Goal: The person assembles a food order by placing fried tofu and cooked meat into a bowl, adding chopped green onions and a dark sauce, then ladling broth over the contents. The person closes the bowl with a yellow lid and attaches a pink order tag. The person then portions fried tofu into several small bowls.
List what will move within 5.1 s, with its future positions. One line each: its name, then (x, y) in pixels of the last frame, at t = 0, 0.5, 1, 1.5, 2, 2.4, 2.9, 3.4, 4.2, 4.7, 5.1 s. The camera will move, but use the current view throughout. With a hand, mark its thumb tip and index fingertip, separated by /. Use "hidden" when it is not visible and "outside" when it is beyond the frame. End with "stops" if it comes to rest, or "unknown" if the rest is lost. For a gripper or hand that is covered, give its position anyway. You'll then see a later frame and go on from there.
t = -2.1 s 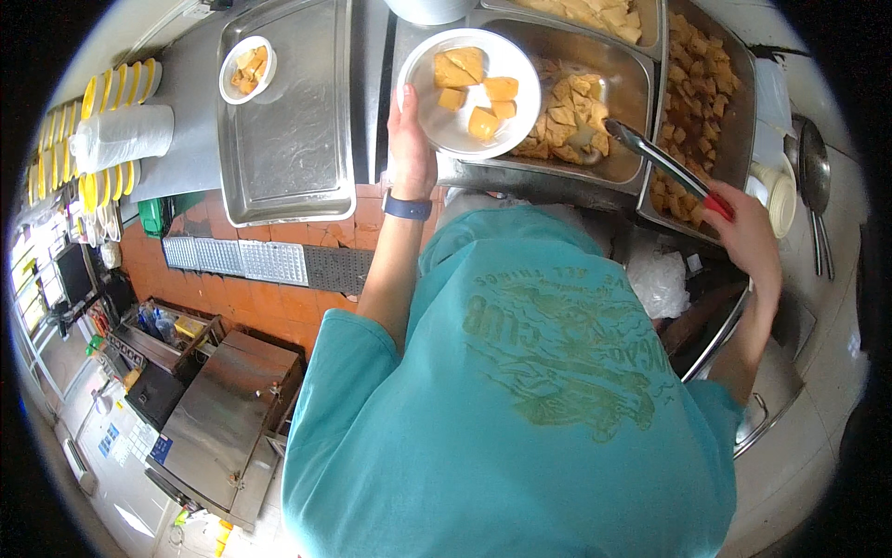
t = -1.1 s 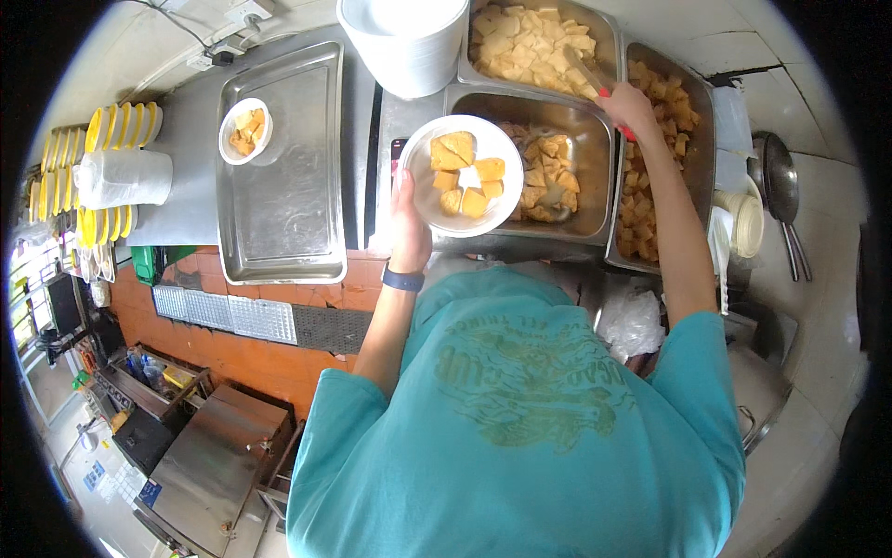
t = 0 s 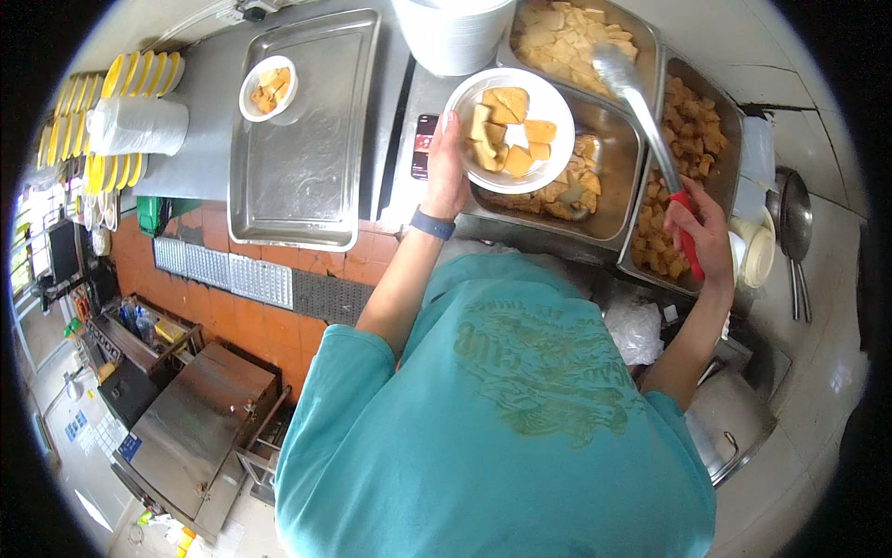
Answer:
metal tongs with red handles: (661, 156) (678, 198) (701, 192) (693, 158) (693, 188) (691, 213) (704, 179) (697, 211) (668, 189) (606, 65) (612, 61)
white disposable bowl: (509, 130) (323, 91) (336, 41) stops
white disposable bowl: outside outside outside outside (525, 123) (594, 150) (562, 156) (560, 159) (547, 164) (532, 161) (536, 160)
left hand: (448, 114)/(461, 102) (314, 113)/(324, 108) outside outside (483, 117)/(486, 101) (579, 112)/(574, 108) (539, 127)/(538, 117) (538, 127)/(539, 122) (521, 132)/(527, 125) (494, 137)/(499, 128) (498, 137)/(503, 126)
right hand: (674, 203)/(670, 179) (678, 234)/(671, 223) (689, 197)/(702, 216) (681, 165)/(686, 180) (688, 191)/(678, 193) (686, 238)/(680, 237) (699, 179)/(691, 183) (690, 222)/(687, 235) (669, 216)/(667, 209) (601, 79)/(618, 91) (606, 73)/(628, 85)

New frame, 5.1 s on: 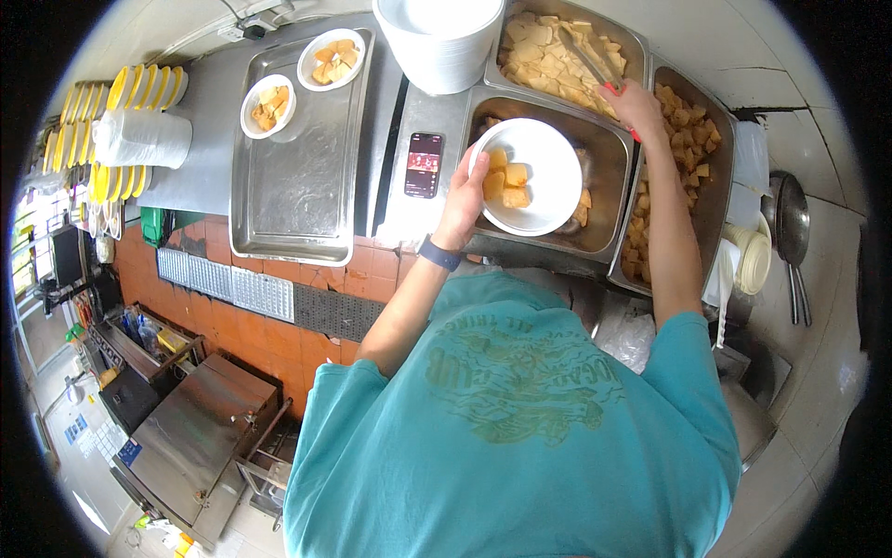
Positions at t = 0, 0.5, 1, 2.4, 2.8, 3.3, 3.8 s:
metal tongs with red handles: (599, 74) (597, 66) (650, 141) (587, 229) (579, 222) (598, 228) (611, 206)
white disposable bowl: (525, 176) (538, 185) (530, 164) (436, 167) (454, 175) (477, 173) (411, 153)
left hand: (485, 154)/(491, 143) (503, 158)/(509, 149) (491, 142)/(496, 132) (379, 162)/(401, 152) (399, 167)/(421, 158) (431, 155)/(441, 144) (355, 156)/(371, 142)
right hand: (594, 86)/(617, 96) (605, 85)/(625, 94) (661, 172)/(654, 163) (600, 242)/(616, 260) (592, 233)/(601, 250) (626, 269)/(621, 272) (624, 246)/(619, 240)

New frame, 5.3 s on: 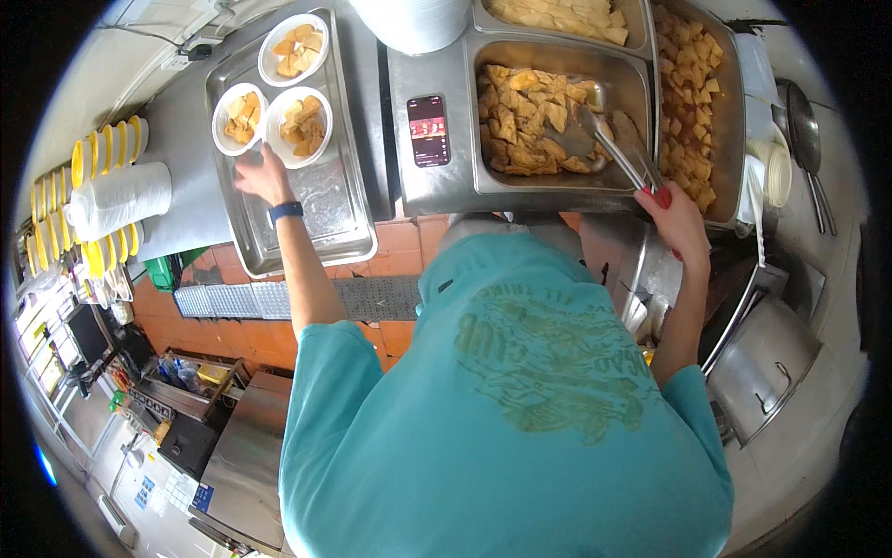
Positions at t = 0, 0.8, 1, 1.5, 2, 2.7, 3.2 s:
metal tongs with red handles: (630, 165) (620, 159) (614, 158) (603, 156) (646, 167) (594, 150) (640, 105)
white disposable bowl: hidden hidden hidden hidden (487, 114) (416, 135) (479, 117)
left hand: (266, 141)/(245, 154) outside outside outside (444, 109)/(429, 88) (366, 157)/(356, 140) (421, 120)/(421, 104)
right hand: (639, 194)/(660, 201) (622, 176)/(640, 188) (626, 174)/(648, 179) (604, 164)/(617, 174) (673, 209)/(665, 201) (610, 168)/(628, 171) (669, 154)/(667, 138)

